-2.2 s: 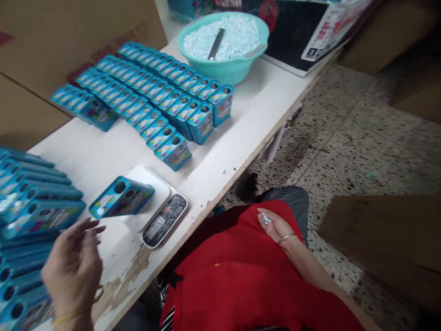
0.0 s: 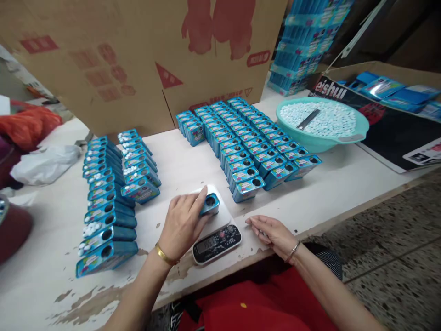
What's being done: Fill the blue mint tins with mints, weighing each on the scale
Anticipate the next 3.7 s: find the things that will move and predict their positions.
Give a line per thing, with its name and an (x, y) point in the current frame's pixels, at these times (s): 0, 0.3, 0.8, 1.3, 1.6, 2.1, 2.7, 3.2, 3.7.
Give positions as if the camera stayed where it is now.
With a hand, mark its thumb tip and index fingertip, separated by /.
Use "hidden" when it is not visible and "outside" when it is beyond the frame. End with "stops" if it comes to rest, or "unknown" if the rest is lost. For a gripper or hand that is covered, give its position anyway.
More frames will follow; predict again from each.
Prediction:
blue mint tin: (207, 204) (195, 152) (198, 138) stops
blue mint tin: (141, 191) (141, 191) (141, 191) (152, 194) (209, 203) (204, 207) stops
left hand: (211, 218)/(211, 196) (194, 156)/(194, 147) (191, 155)/(188, 142) (157, 193)/(154, 196) (212, 206)/(205, 208) (173, 214)/(168, 206) (186, 229)/(187, 214) (203, 222)/(200, 201) (191, 228)/(189, 210)
right hand: (251, 220)/(247, 224) (252, 215)/(245, 223) (250, 218)/(245, 227) (252, 222)/(247, 227) (255, 221)/(251, 226) (257, 222)/(254, 226) (250, 222)/(250, 222) (209, 196)/(206, 200) (209, 198)/(203, 200)

